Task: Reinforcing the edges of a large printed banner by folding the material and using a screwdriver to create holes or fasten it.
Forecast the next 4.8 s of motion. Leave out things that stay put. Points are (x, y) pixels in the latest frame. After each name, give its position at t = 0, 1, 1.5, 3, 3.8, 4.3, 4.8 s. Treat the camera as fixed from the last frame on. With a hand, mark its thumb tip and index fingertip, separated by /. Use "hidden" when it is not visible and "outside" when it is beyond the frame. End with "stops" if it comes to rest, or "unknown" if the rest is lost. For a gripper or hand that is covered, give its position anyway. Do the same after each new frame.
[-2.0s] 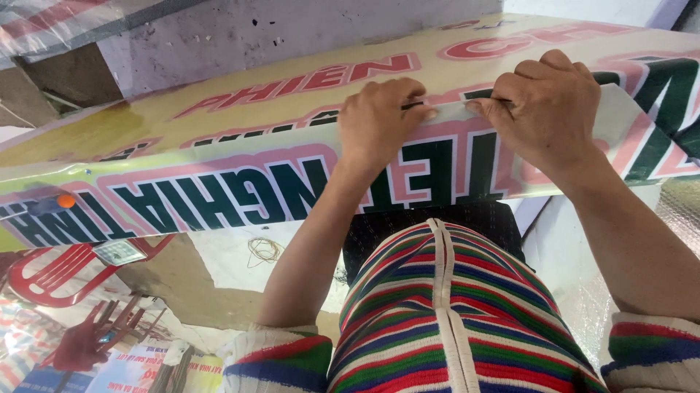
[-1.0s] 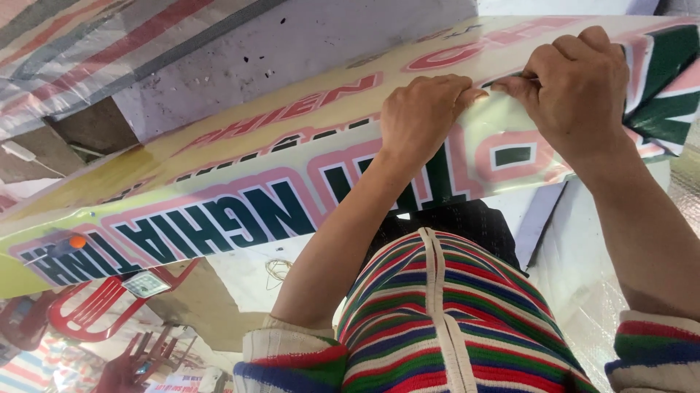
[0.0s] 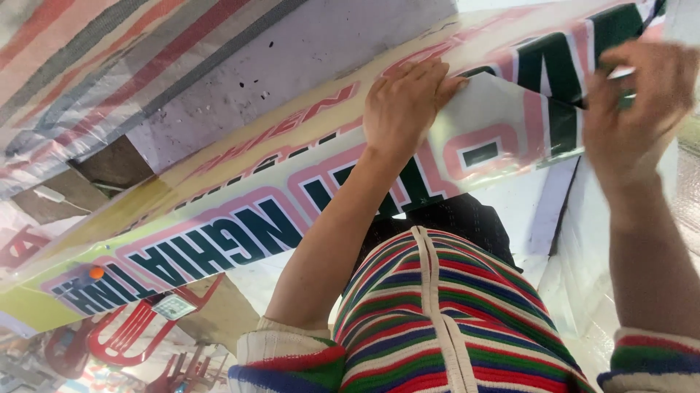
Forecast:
large printed banner: (317, 169) (335, 163) (344, 158) (298, 174) (258, 210) (246, 222) (215, 243)
left hand: (460, 82)/(439, 83) (479, 68)/(476, 68) (476, 64)/(469, 75) (442, 144)/(446, 95) (328, 177)/(298, 146) (229, 202)/(199, 176) (195, 220)/(176, 209)
right hand: (599, 64)/(604, 61) (509, 103)/(544, 98) (510, 89)/(544, 92) (460, 88)/(504, 52) (509, 39)/(516, 61) (250, 188)/(245, 166) (186, 229)/(196, 198)

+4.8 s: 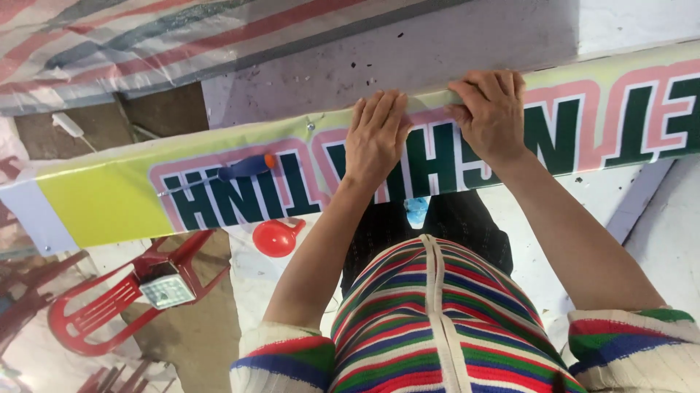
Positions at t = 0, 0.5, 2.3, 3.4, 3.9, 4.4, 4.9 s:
large printed banner: (437, 147) (436, 154) (495, 134) (489, 134) (475, 139) (462, 145) (431, 159)
left hand: (410, 121)/(404, 99) (405, 122)/(395, 103) (553, 61)/(513, 63) (507, 65)/(479, 81) (503, 66)/(478, 77) (495, 86)/(486, 81) (370, 189)/(371, 176)
right hand: (439, 111)/(451, 85) (463, 84)/(467, 72) outside (642, 24)/(649, 20) unknown

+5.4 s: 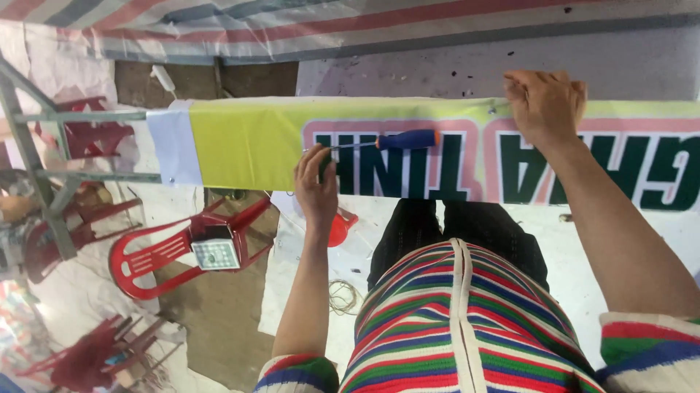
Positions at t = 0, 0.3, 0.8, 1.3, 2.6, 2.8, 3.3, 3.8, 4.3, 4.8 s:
large printed banner: (492, 151) (493, 151) (493, 151) (479, 158) (501, 156) (493, 157) (483, 161) (480, 162) (476, 162) (489, 159)
blue and orange screwdriver: (392, 141) (382, 134) (501, 165) (501, 155) (616, 97) (599, 93) (600, 90) (567, 99) (552, 108) (578, 82)
left hand: (331, 163)/(329, 150) (344, 164)/(340, 150) (304, 123)/(303, 110) (357, 96)/(364, 90) (505, 107)/(514, 106) (500, 104)/(508, 101) (498, 104)/(506, 103) (494, 107)/(497, 103) (490, 103)/(490, 107) (490, 104)/(488, 109)
right hand: (498, 84)/(505, 75) (408, 151)/(408, 126) (528, 183)/(527, 160) (499, 175)/(516, 152) (582, 110)/(647, 76) (556, 99)/(613, 70) (549, 99)/(606, 64) (548, 79)/(562, 69) (537, 120)/(543, 85) (541, 83)/(601, 68)

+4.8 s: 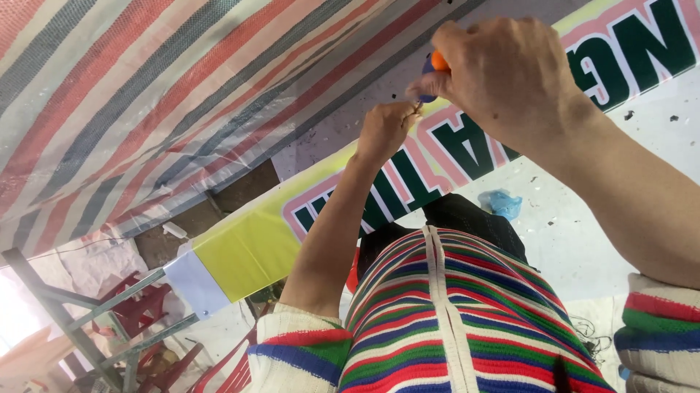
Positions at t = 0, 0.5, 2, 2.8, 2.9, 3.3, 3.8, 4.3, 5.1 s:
blue and orange screwdriver: (430, 79) (439, 106) (434, 104) hidden hidden hidden (433, 102) (440, 105) (448, 108)
small metal screw: (416, 110) (417, 116) hidden hidden hidden hidden hidden (410, 122) (409, 123)
right hand: (416, 90)/(446, 54) (429, 93)/(446, 76) (417, 92)/(452, 68) (421, 120)/(413, 95) (400, 120)/(418, 86) (405, 93)/(418, 54) (420, 97)/(426, 80) (435, 111)/(436, 93) (503, 112)/(490, 103)

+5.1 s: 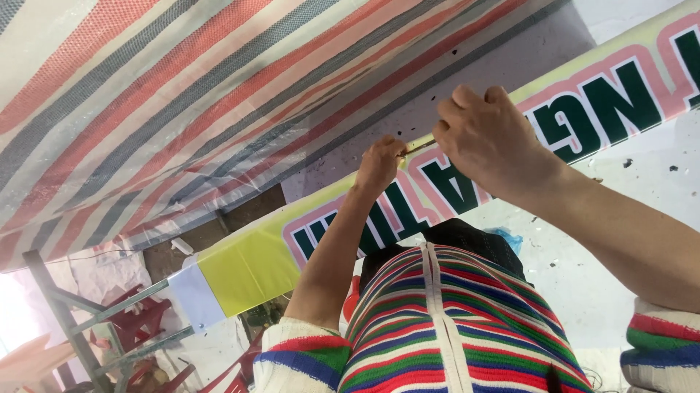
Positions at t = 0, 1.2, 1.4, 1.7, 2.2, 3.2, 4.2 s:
blue and orange screwdriver: (427, 144) (499, 167) (505, 169) (527, 167) (560, 164) (588, 156) (592, 157)
right hand: (474, 150)/(462, 141) (517, 183)/(521, 164) (525, 182)/(528, 165) (548, 179)/(552, 165) (585, 177)/(593, 163) (611, 165)/(618, 154) (617, 169)/(621, 158)

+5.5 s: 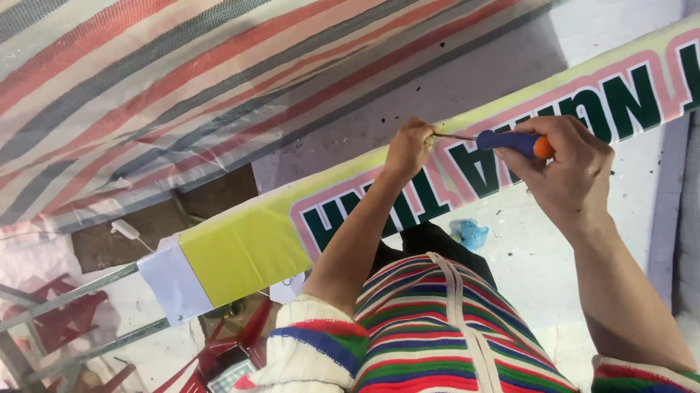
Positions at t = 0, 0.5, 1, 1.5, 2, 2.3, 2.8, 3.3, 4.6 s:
large printed banner: (465, 164) (460, 162) (459, 160) (463, 159) (458, 163) (458, 162) (456, 161) (433, 176) (507, 139)
blue and orange screwdriver: (498, 141) (500, 131) (489, 117) (483, 117) (480, 121) (481, 129) (477, 124) (497, 135) (652, 91)
left hand: (433, 141)/(438, 131) (431, 145)/(440, 128) (432, 144)/(440, 126) (432, 139)/(437, 131) (429, 134)/(436, 128) (427, 133)/(434, 130) (428, 134)/(433, 130) (420, 137)/(421, 134) (572, 128)/(583, 111)
right hand: (496, 150)/(525, 125) (497, 136)/(528, 116) (486, 115)/(516, 104) (499, 118)/(501, 96) (499, 129)/(489, 107) (494, 113)/(496, 99) (488, 127)/(479, 110) (505, 133)/(503, 128) (592, 134)/(614, 113)

